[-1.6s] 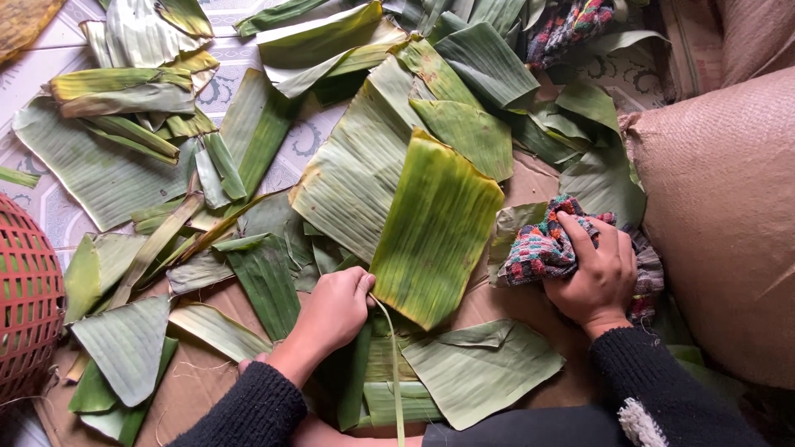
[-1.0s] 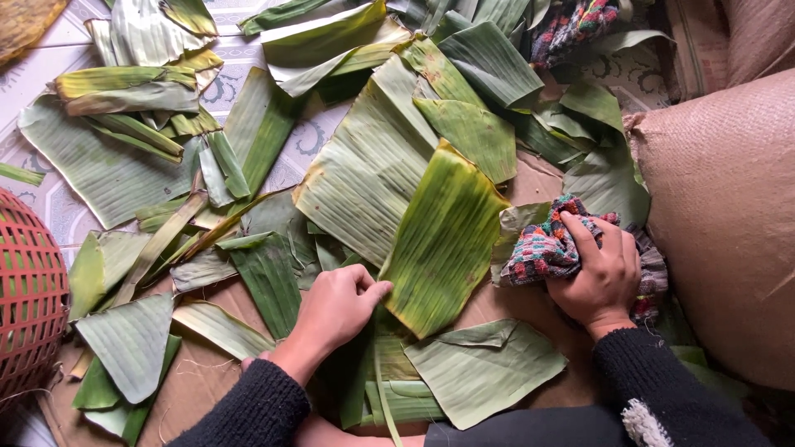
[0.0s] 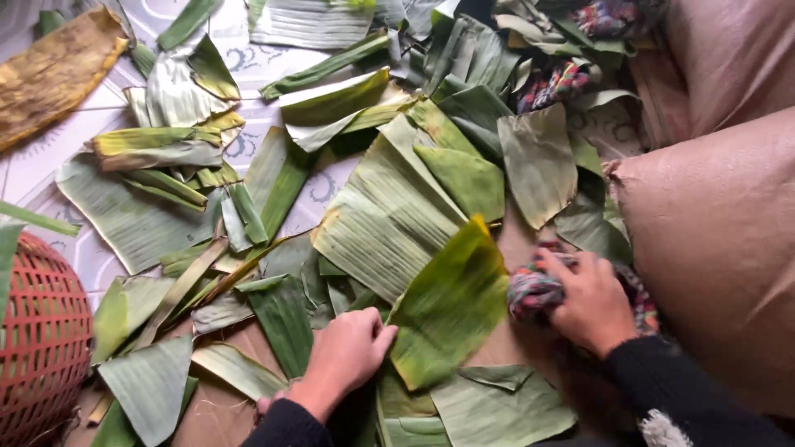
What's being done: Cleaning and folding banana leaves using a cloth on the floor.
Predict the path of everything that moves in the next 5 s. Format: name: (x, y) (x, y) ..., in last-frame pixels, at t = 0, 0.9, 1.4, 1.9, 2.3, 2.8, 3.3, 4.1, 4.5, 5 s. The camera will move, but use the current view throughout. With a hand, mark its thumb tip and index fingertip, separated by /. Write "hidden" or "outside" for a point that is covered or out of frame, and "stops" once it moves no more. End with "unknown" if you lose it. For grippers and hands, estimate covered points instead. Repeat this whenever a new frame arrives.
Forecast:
multicolored checkered cloth: (547, 286) (555, 288) (557, 288) (563, 297) (555, 288) (556, 286) (554, 285) (554, 284) (550, 286) (548, 287)
large pale ribbed banana leaf piece: (385, 217) (385, 217) (413, 217) (522, 173) (460, 188) (424, 303) (422, 305) (416, 302) (428, 299) (429, 299)
left hand: (392, 326)/(372, 341) (304, 387)/(309, 372) (393, 279)/(399, 285) (389, 55)/(423, 90) (352, 260)/(341, 253) (342, 332)/(310, 373) (352, 349)/(331, 376) (338, 360)/(327, 376) (366, 356)/(350, 370) (356, 358)/(352, 381)
right hand: (548, 308)/(533, 257) (546, 302)/(560, 254) (541, 300)/(562, 253) (533, 302)/(555, 256) (535, 303)/(562, 255) (539, 303)/(561, 255) (544, 301)/(564, 255) (546, 302)/(564, 255) (550, 305)/(564, 255) (555, 305)/(565, 256)

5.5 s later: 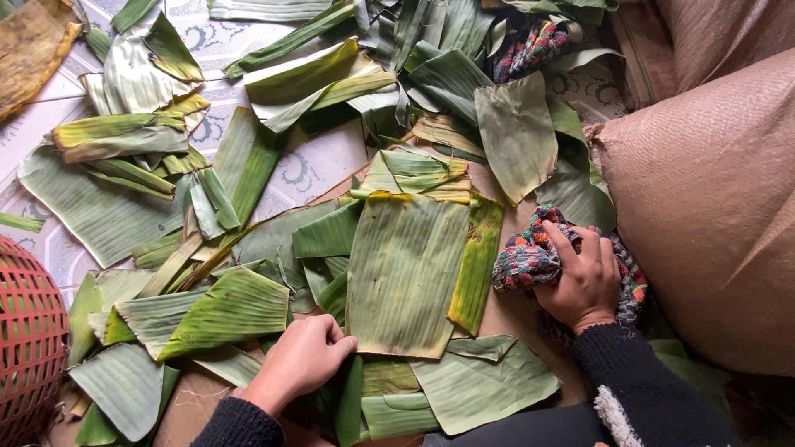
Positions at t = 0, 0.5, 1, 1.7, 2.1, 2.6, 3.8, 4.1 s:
multicolored checkered cloth: (532, 256) (532, 254) (532, 252) (624, 279) (538, 255) (534, 253) (535, 252) (529, 241)
large pale ribbed banana leaf piece: (407, 274) (406, 275) (407, 273) (490, 233) (369, 305) (355, 302) (357, 250) (361, 260)
left hand: (354, 342)/(336, 355) (338, 347)/(337, 366) (353, 319)/(347, 350) (369, 259)/(377, 242) (264, 332)/(263, 329) (423, 381)/(407, 350) (402, 371)/(404, 333) (397, 371)/(405, 360)
right hand: (535, 272)/(547, 223) (534, 270)/(548, 222) (535, 271)/(547, 222) (543, 273)/(561, 260) (529, 272)/(549, 220) (533, 269)/(547, 219) stops

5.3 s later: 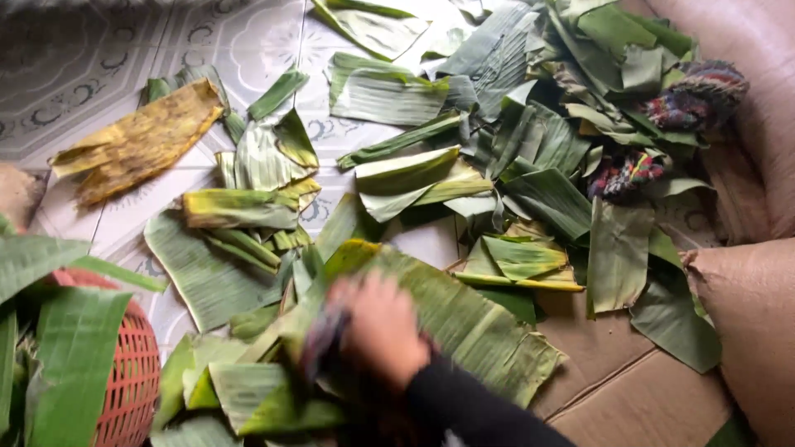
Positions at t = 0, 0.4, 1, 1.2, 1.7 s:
multicolored checkered cloth: (325, 338) (504, 370) (619, 407) (621, 413) (631, 299)
large pale ribbed banana leaf piece: hidden (399, 343) (411, 346) (472, 378) (492, 402)
right hand: (361, 315)/(352, 292) (523, 406)/(498, 346) (616, 427)/(628, 372) (620, 429)/(629, 372) (645, 325)/(647, 270)

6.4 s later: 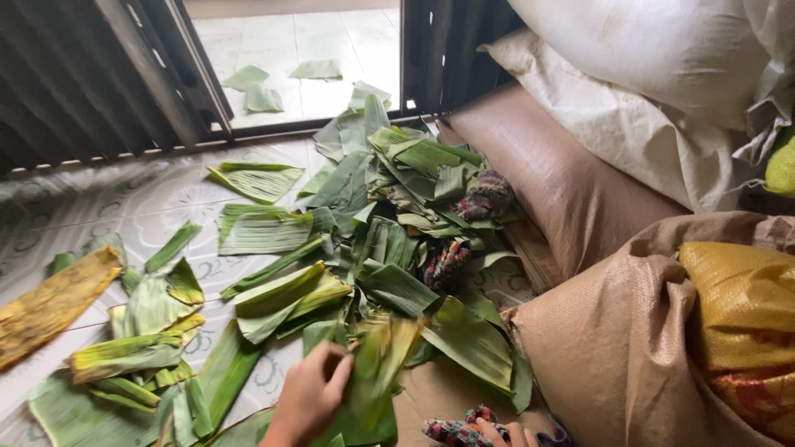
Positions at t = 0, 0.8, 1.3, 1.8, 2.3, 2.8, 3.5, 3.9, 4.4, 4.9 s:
multicolored checkered cloth: (466, 431) (486, 438) (486, 437) (485, 435) (488, 428) (487, 424) (481, 412) (358, 409) outside outside
small folded yellow-edged banana leaf piece: (379, 366) outside outside outside outside outside outside outside outside (356, 428)
left hand: (351, 362)/(348, 364) outside outside outside outside outside outside outside outside outside
right hand: (484, 433)/(480, 418) outside/(485, 412) outside/(489, 413) outside/(489, 413) outside/(492, 409) (487, 443)/(493, 404) (487, 439)/(489, 396) (378, 440)/(376, 399) outside outside/(342, 446)

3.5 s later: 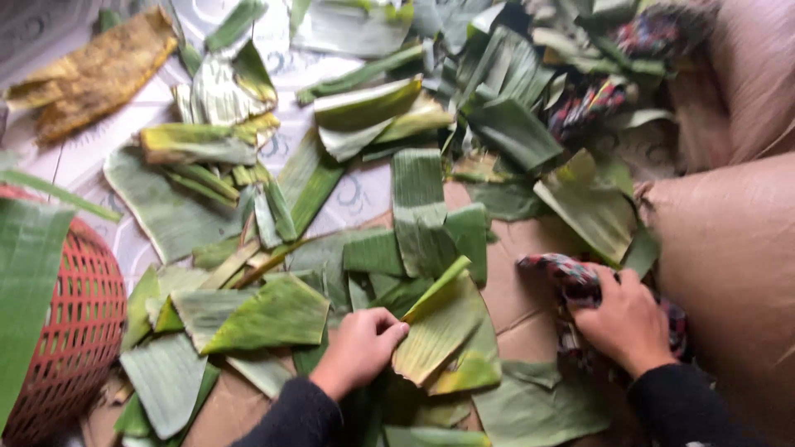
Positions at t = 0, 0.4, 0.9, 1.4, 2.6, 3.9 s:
multicolored checkered cloth: (574, 281) (444, 249) (558, 356) (448, 310) (555, 319) (564, 277)
small folded yellow-edged banana leaf piece: (447, 333) (439, 328) (423, 277) (422, 267) hidden hidden
left hand: (405, 327)/(400, 339) (404, 317)/(397, 336) (392, 293)/(392, 285) (395, 350)/(399, 320) (384, 305)/(389, 272) unknown
right hand: (576, 305)/(585, 268) (461, 281)/(465, 244) (575, 386)/(557, 322) (441, 325)/(426, 278) (554, 344)/(571, 292) (584, 293)/(582, 257)

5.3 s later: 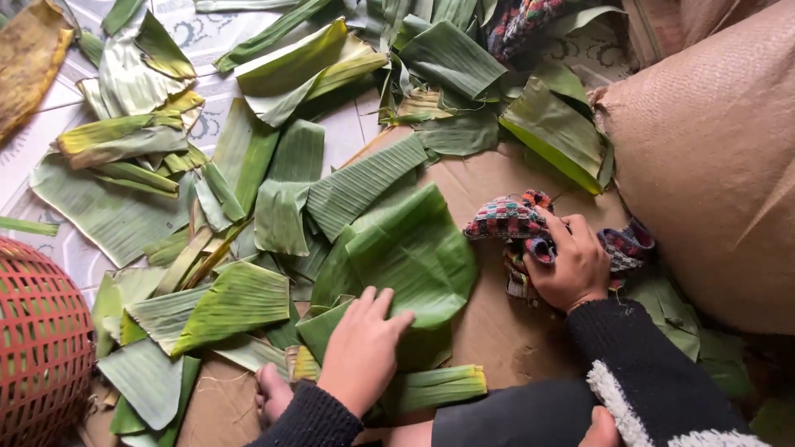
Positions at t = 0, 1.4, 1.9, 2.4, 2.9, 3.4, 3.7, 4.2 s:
left hand: (381, 336)/(406, 320) (385, 323)/(375, 343) (391, 326)/(386, 313) (385, 322)/(372, 343) (387, 328)/(375, 342) (392, 337)/(385, 336) (388, 361)/(379, 336) (395, 351)/(381, 332)

